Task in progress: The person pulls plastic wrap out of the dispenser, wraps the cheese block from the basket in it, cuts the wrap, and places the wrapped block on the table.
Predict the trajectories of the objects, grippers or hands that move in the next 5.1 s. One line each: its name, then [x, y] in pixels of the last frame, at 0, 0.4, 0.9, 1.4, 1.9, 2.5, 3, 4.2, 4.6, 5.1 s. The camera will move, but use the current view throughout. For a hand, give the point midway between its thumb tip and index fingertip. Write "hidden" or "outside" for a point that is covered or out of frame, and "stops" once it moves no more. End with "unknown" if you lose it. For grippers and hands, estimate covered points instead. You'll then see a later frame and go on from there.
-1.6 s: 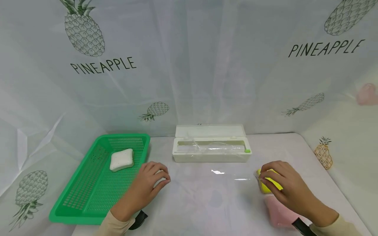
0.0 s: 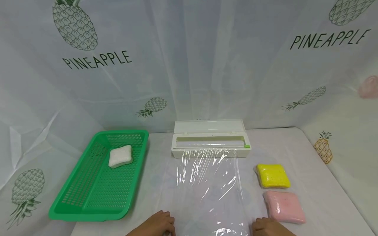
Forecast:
white cheese block: [120, 157] [120, 157] [120, 157] [120, 157] [120, 157] [123, 154] [124, 154] [119, 150] [122, 151] [139, 153]
left hand: outside outside [170, 227] [151, 179] [131, 155] [122, 156] [122, 157] [114, 151] [117, 152] [136, 154]

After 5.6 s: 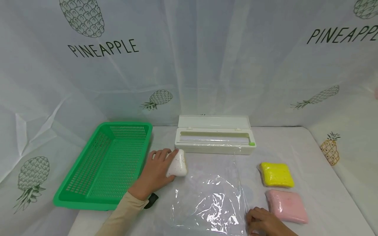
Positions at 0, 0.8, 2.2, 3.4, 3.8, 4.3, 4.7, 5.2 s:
white cheese block: [177, 164] [206, 187] [209, 194] [210, 194] [210, 194] [210, 194] [210, 192] [209, 188]
clear plastic wrap sheet: [207, 194] [207, 194] [207, 194] [213, 187] [212, 184] [212, 184] [211, 181] [211, 175]
left hand: [176, 164] [207, 189] [198, 200] [181, 201] [182, 198] [199, 204] [206, 208] [206, 196]
right hand: outside outside outside [252, 206] [251, 200] [233, 200] [218, 204] [217, 192]

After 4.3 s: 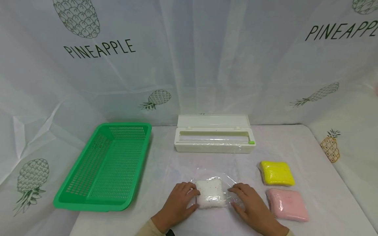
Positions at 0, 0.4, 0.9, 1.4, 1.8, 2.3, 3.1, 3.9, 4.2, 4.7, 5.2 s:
white cheese block: [210, 193] [210, 192] [208, 187] [206, 176] [207, 170] [207, 165] [210, 160] stops
clear plastic wrap sheet: [211, 184] [210, 181] [210, 175] [208, 170] [208, 166] [207, 163] [210, 159] stops
left hand: [199, 203] [206, 207] [206, 196] [205, 177] [206, 170] [206, 169] [211, 164] [226, 151] [232, 149] [242, 145] [250, 144]
right hand: [233, 199] [217, 204] [217, 191] [214, 179] [214, 170] [214, 167] [215, 164] [249, 145] [250, 145] stops

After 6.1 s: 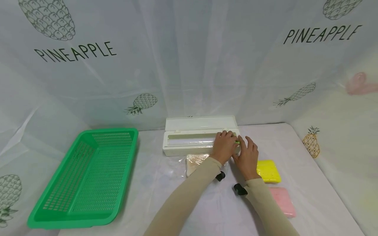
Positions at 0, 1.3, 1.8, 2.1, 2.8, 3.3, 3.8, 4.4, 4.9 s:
green slide cutter: [237, 143] [229, 144] [228, 144] [227, 144] [212, 144] [192, 146] [169, 147] [165, 145] [165, 146]
left hand: [240, 143] [231, 145] [230, 144] [230, 145] [214, 145] [193, 147] [169, 147] [168, 147] [178, 150]

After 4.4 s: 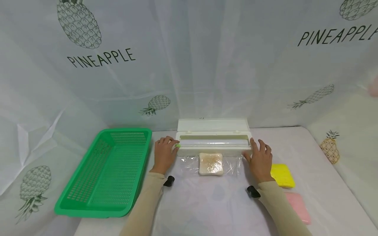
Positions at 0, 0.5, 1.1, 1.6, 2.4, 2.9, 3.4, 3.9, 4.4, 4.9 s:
white cheese block: [211, 164] [211, 164] [211, 164] [211, 164] [210, 164] [210, 166] [208, 177] stops
clear plastic wrap sheet: [211, 164] [211, 164] [211, 164] [213, 163] [210, 162] [210, 164] [208, 177] [207, 175] stops
left hand: [180, 146] [190, 150] [187, 164] [190, 167] [210, 168] [209, 171] [204, 176] [207, 189] [207, 191] [205, 185]
right hand: [251, 147] [246, 150] [246, 161] [245, 166] [217, 168] [216, 172] [219, 180] [218, 190] [218, 187] [215, 187]

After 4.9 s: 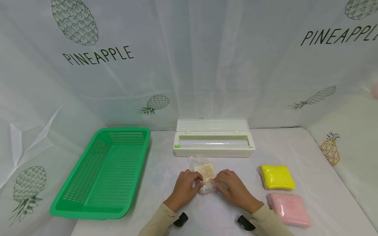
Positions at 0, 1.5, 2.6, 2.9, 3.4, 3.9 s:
white cheese block: [206, 177] [207, 187] [207, 189] stops
clear plastic wrap sheet: [206, 177] [206, 183] [207, 185] [207, 188] [208, 191] [207, 192]
left hand: [204, 186] [203, 203] [198, 167] [204, 176] [206, 194] [206, 195]
right hand: [215, 188] [213, 200] [212, 167] [215, 177] [213, 193] [213, 195]

